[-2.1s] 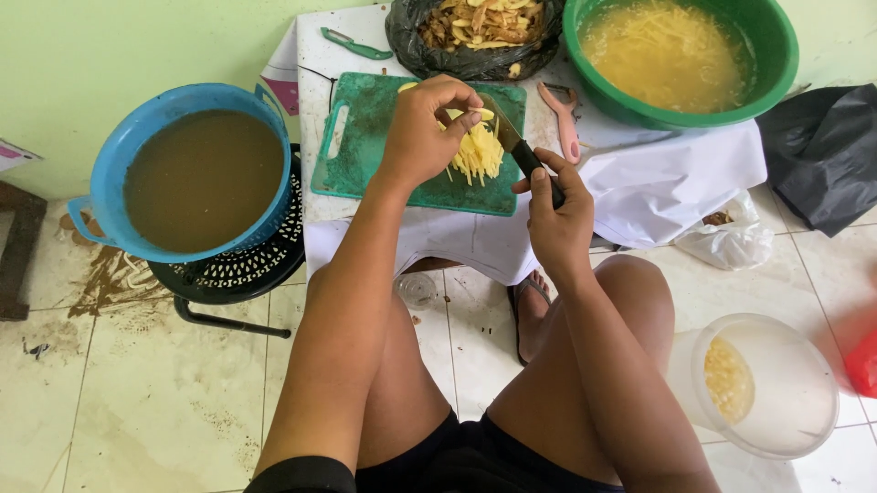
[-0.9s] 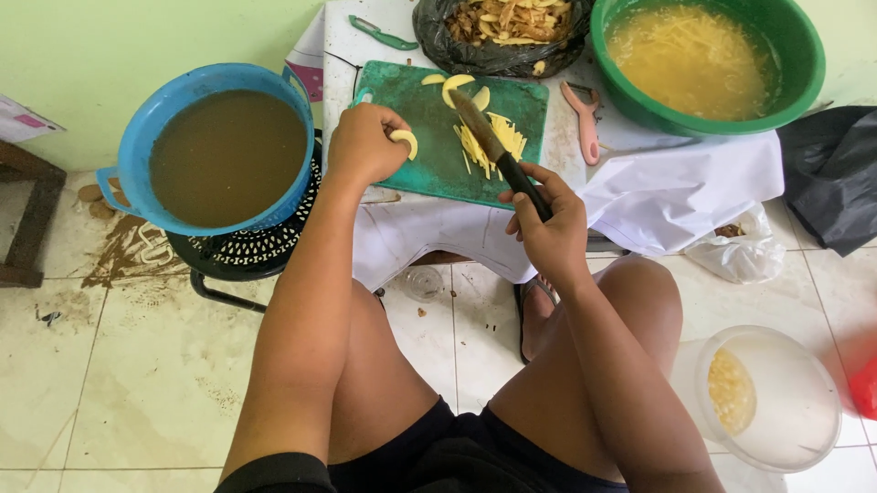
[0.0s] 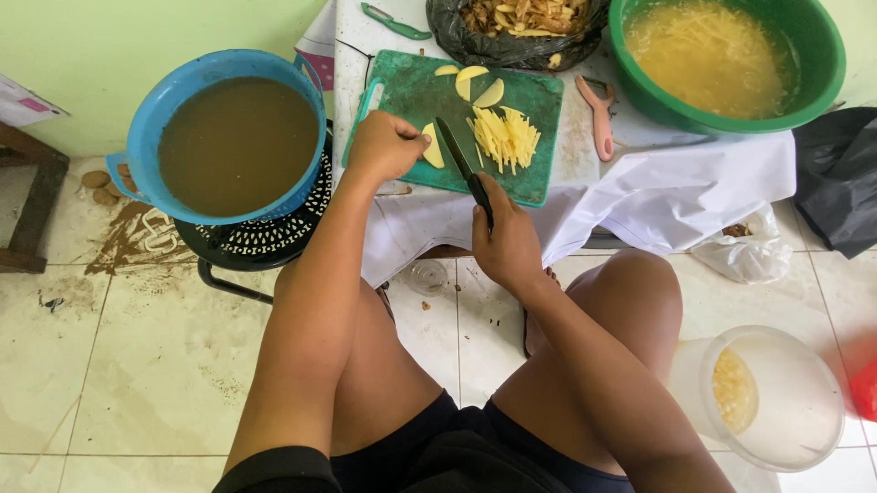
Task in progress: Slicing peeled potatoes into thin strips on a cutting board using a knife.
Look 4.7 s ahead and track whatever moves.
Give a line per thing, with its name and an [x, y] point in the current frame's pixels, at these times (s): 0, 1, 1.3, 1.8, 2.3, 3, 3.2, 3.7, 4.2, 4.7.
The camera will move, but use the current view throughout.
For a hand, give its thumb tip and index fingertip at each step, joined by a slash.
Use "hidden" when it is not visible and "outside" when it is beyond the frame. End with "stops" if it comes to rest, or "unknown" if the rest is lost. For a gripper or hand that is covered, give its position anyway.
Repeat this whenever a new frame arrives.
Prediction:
black-handled kitchen knife: [467, 173] [454, 166] [451, 165] [451, 164] [448, 164] [455, 155] [450, 165] [448, 165] [465, 152] [448, 167]
left hand: [418, 144]/[419, 144] [424, 158]/[434, 159] [423, 158]/[434, 153] [420, 160]/[433, 155] [419, 158]/[431, 162] [423, 158]/[429, 161] [421, 159]/[429, 156] [420, 158]/[430, 155] [418, 159]/[426, 163] [417, 157]/[424, 161]
right hand: [481, 210]/[479, 175] [473, 210]/[462, 172] [470, 218]/[459, 175] [472, 215]/[459, 174] [474, 215]/[458, 172] [481, 208]/[467, 166] [477, 214]/[460, 173] [470, 218]/[455, 176] [485, 207]/[478, 165] [466, 221]/[461, 176]

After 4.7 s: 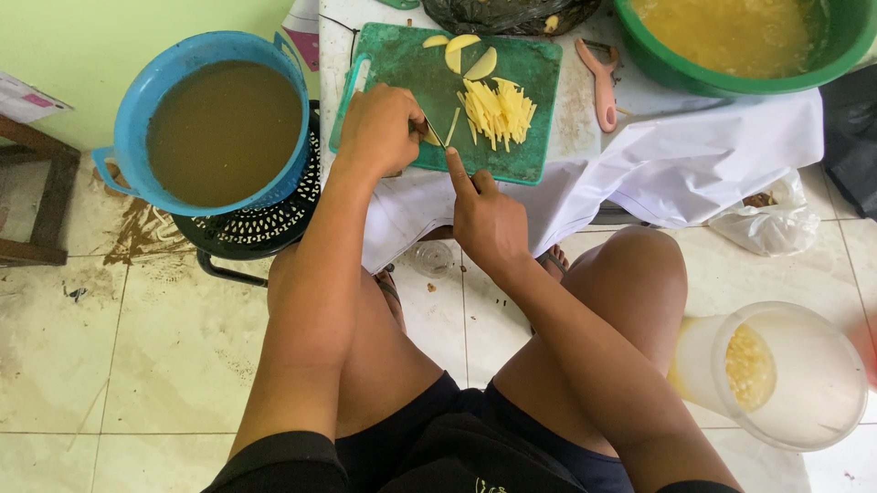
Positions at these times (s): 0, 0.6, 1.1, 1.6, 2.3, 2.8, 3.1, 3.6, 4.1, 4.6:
black-handled kitchen knife: [441, 142] [439, 140] [449, 129] [439, 146] [450, 127] [437, 145] [434, 141] [448, 128] [436, 145] [435, 136]
right hand: [464, 199]/[455, 151] [465, 198]/[451, 150] [474, 185]/[463, 139] [461, 202]/[451, 155] [472, 183]/[463, 139] [458, 197]/[448, 151] [459, 198]/[444, 150] [471, 185]/[461, 141] [460, 198]/[448, 153] [458, 188]/[446, 144]

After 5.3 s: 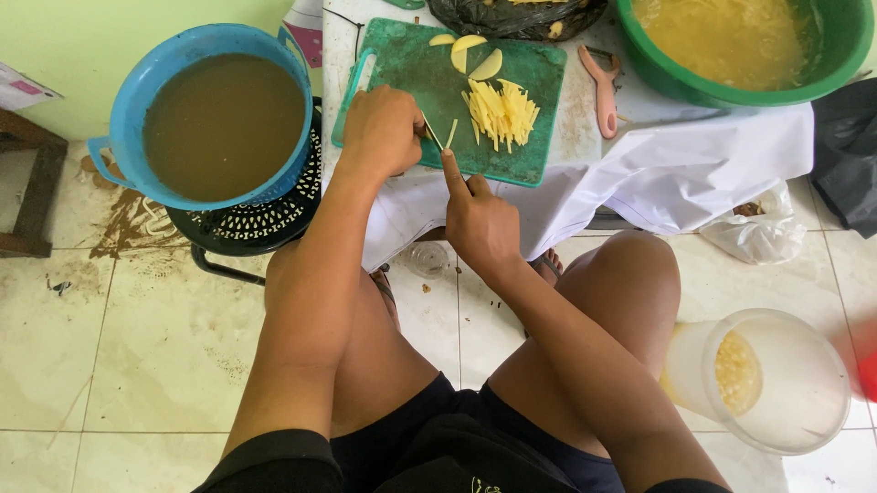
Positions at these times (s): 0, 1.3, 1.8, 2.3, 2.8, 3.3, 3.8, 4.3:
left hand: [399, 135]/[414, 140] [398, 133]/[411, 140] [402, 133]/[411, 137] [397, 134]/[402, 145] [395, 132]/[401, 136] [396, 132]/[403, 136] [399, 139]/[408, 138] [389, 122]/[396, 123]

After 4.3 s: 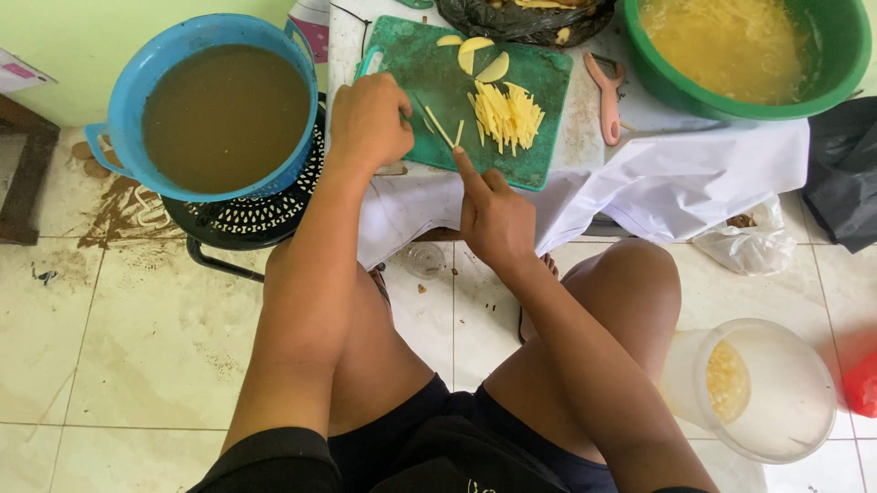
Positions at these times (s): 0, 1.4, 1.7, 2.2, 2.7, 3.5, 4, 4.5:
black-handled kitchen knife: [443, 136] [480, 140] [485, 121] [525, 108] [475, 140] [560, 90] [538, 84] [531, 104]
half-moon potato slice: [495, 68] [495, 68] [495, 68] [495, 68] [495, 68] [502, 55] [470, 52] [419, 84]
left hand: [393, 122]/[400, 123] [461, 138]/[475, 134] [449, 121]/[486, 89] [393, 79]/[400, 38] [399, 71]/[400, 38] [505, 55]/[503, 54] [473, 70]/[475, 43] [411, 79]/[409, 81]
right hand: [475, 192]/[461, 150] [492, 182]/[477, 146] [500, 174]/[489, 132] [532, 154]/[544, 117] [489, 182]/[490, 144] [595, 107]/[586, 98] [573, 105]/[566, 89] [560, 133]/[557, 115]

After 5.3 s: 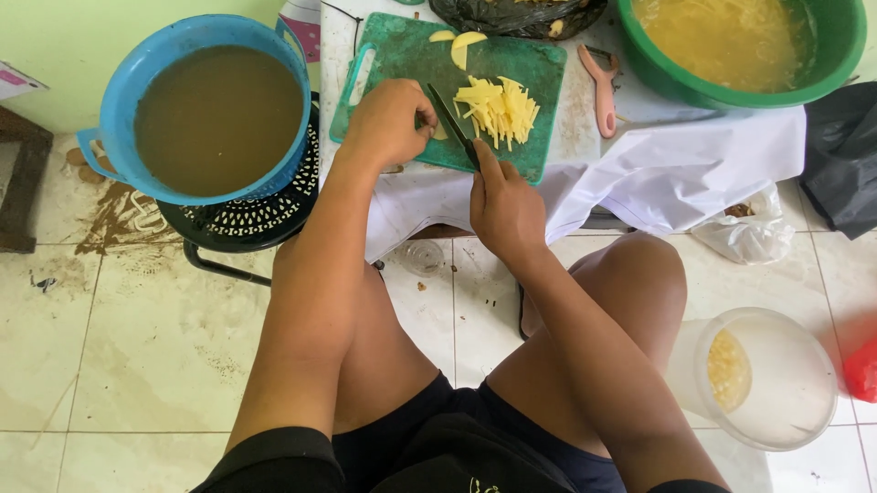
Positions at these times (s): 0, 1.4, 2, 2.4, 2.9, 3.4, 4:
black-handled kitchen knife: [463, 140] [444, 131] [445, 136] [445, 138] [458, 127] [442, 135] [446, 148]
right hand: [481, 179]/[481, 141] [465, 182]/[457, 138] [468, 187]/[458, 143] [467, 193]/[458, 147] [476, 182]/[472, 138] [464, 186]/[454, 143] [469, 204]/[462, 159]

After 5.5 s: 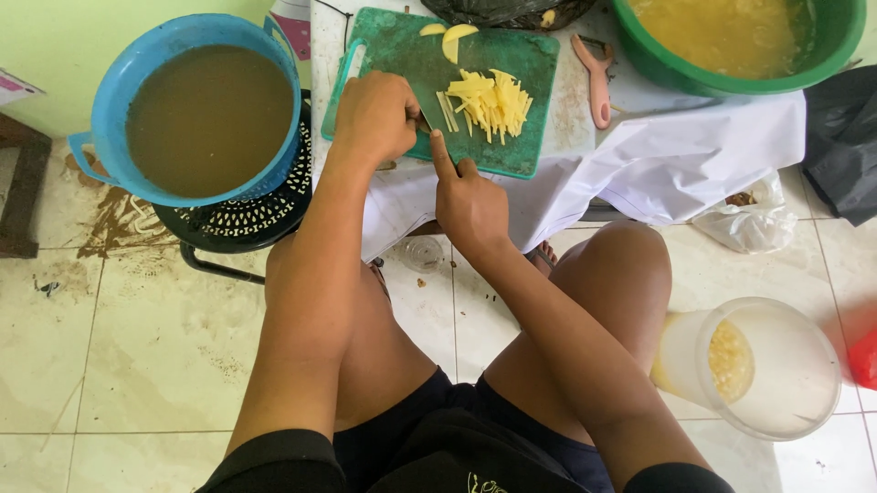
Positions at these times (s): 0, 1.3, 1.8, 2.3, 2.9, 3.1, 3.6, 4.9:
right hand: [451, 180]/[439, 133] [451, 180]/[442, 137] [452, 183]/[442, 140] [464, 187]/[457, 144] [470, 178]/[457, 137] [466, 180]/[453, 139] stops

